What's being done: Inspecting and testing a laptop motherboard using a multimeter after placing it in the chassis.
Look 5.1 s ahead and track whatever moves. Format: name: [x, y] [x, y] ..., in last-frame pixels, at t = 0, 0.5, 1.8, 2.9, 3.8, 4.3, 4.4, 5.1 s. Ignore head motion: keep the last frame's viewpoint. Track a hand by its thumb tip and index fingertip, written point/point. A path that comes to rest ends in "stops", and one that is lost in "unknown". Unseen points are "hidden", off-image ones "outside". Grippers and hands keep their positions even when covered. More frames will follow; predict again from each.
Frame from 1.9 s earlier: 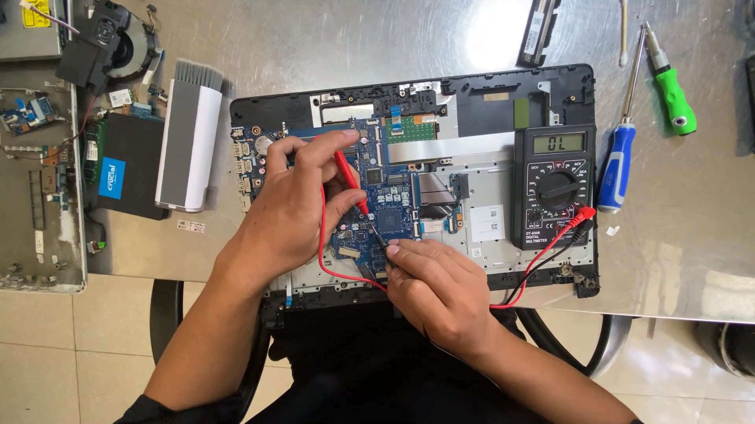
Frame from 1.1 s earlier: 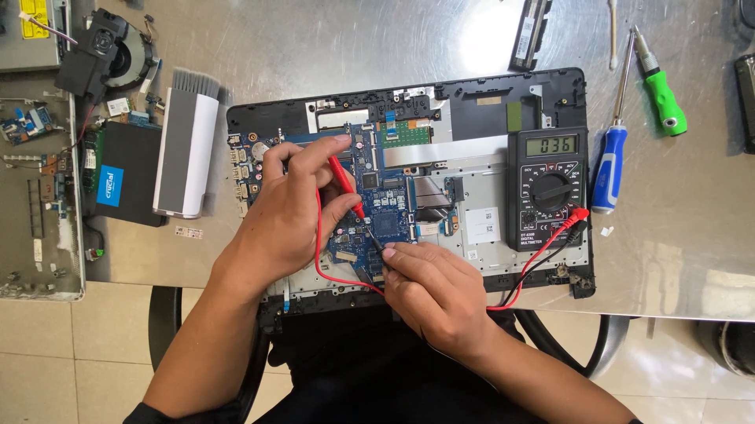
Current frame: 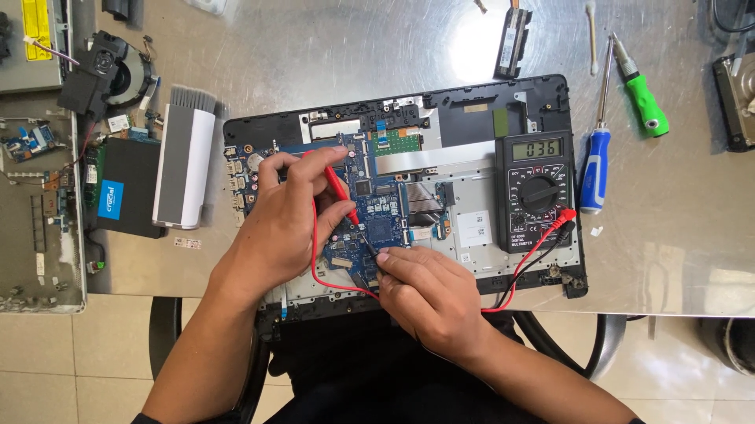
red multimeter probe: [340, 192] [341, 194] [344, 191] [346, 195] [336, 197] [318, 212] [297, 234] [495, 287]
black multimeter probe: [376, 258] [377, 259] [383, 255] [384, 260] [375, 275] [422, 296] [435, 298] [638, 163]
left hand: [349, 206]/[339, 154] [348, 205]/[343, 156] [351, 203]/[343, 157] [352, 204]/[349, 157] [351, 207]/[344, 162] [339, 220]/[317, 177] [321, 239]/[287, 203] [497, 298]/[510, 292]
right hand: [379, 277]/[391, 282] [382, 279]/[393, 285] [387, 277]/[400, 284] [387, 278]/[401, 286] [375, 284]/[392, 289] [408, 283]/[427, 289] [433, 295]/[456, 293] [556, 205]/[549, 188]

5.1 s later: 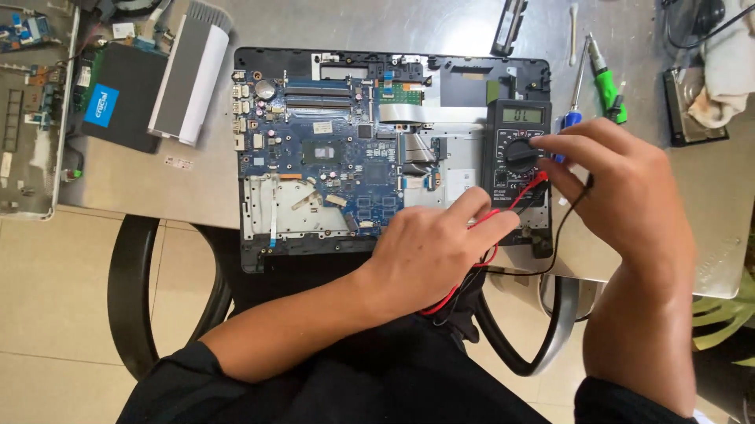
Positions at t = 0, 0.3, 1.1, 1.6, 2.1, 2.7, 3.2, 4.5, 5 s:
red multimeter probe: [486, 220] [486, 185] [484, 191] [354, 328] [304, 314] [296, 233] [281, 208] [318, 182] [319, 178]
black multimeter probe: [612, 119] [558, 105] [529, 104] [592, 289] [515, 266] [423, 184] [413, 166] [400, 168] [401, 165]
left hand: [487, 230]/[500, 225] [477, 194]/[485, 201] [493, 200]/[500, 194] [373, 340]/[383, 318] [311, 338]/[333, 344] [320, 246]/[292, 243] [292, 226]/[271, 211] [307, 195]/[323, 191] [307, 196]/[322, 187]
right hand: [541, 159]/[537, 142] [530, 158]/[522, 154] [529, 150]/[536, 164] [641, 343]/[574, 254] [547, 295]/[510, 266] [397, 187]/[424, 166] [397, 171]/[405, 162] [386, 171]/[390, 164] [387, 170]/[389, 160]

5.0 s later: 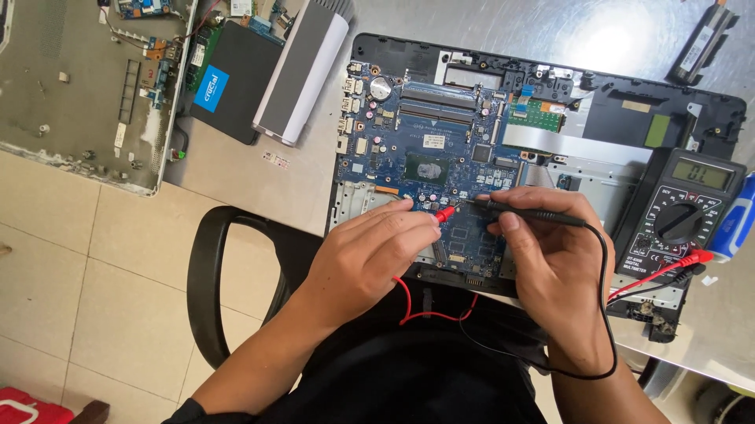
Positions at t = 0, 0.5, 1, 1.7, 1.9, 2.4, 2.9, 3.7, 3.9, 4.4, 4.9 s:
red multimeter probe: [435, 220] [440, 221] [448, 220] stops
left hand: [418, 238]/[437, 231] [425, 240]/[443, 233] [436, 245]/[448, 233] stops

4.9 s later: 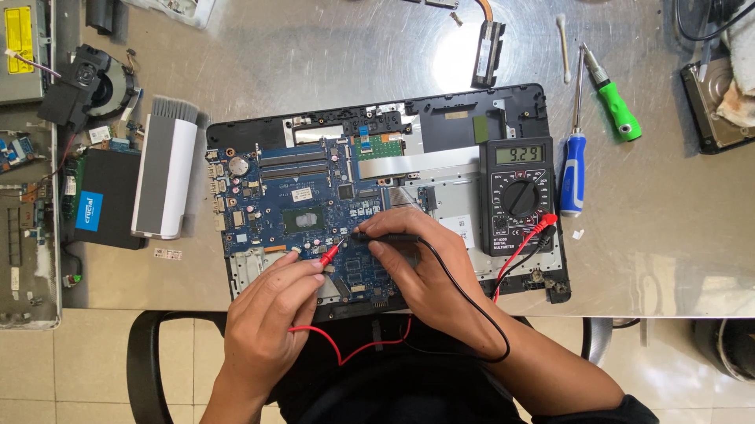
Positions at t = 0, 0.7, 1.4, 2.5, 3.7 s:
red multimeter probe: [326, 259] [325, 261] [326, 259] [326, 261] [392, 386]
black multimeter probe: [389, 237] [389, 237] [389, 237] [389, 238] [424, 341]
left hand: [323, 285]/[321, 274] [324, 285]/[322, 274] [324, 286]/[321, 274] [322, 286]/[323, 275] [403, 411]/[396, 410]
right hand: [374, 243]/[367, 235] [374, 243]/[367, 235] [374, 243]/[367, 235] [374, 243]/[367, 236] [415, 347]/[398, 321]

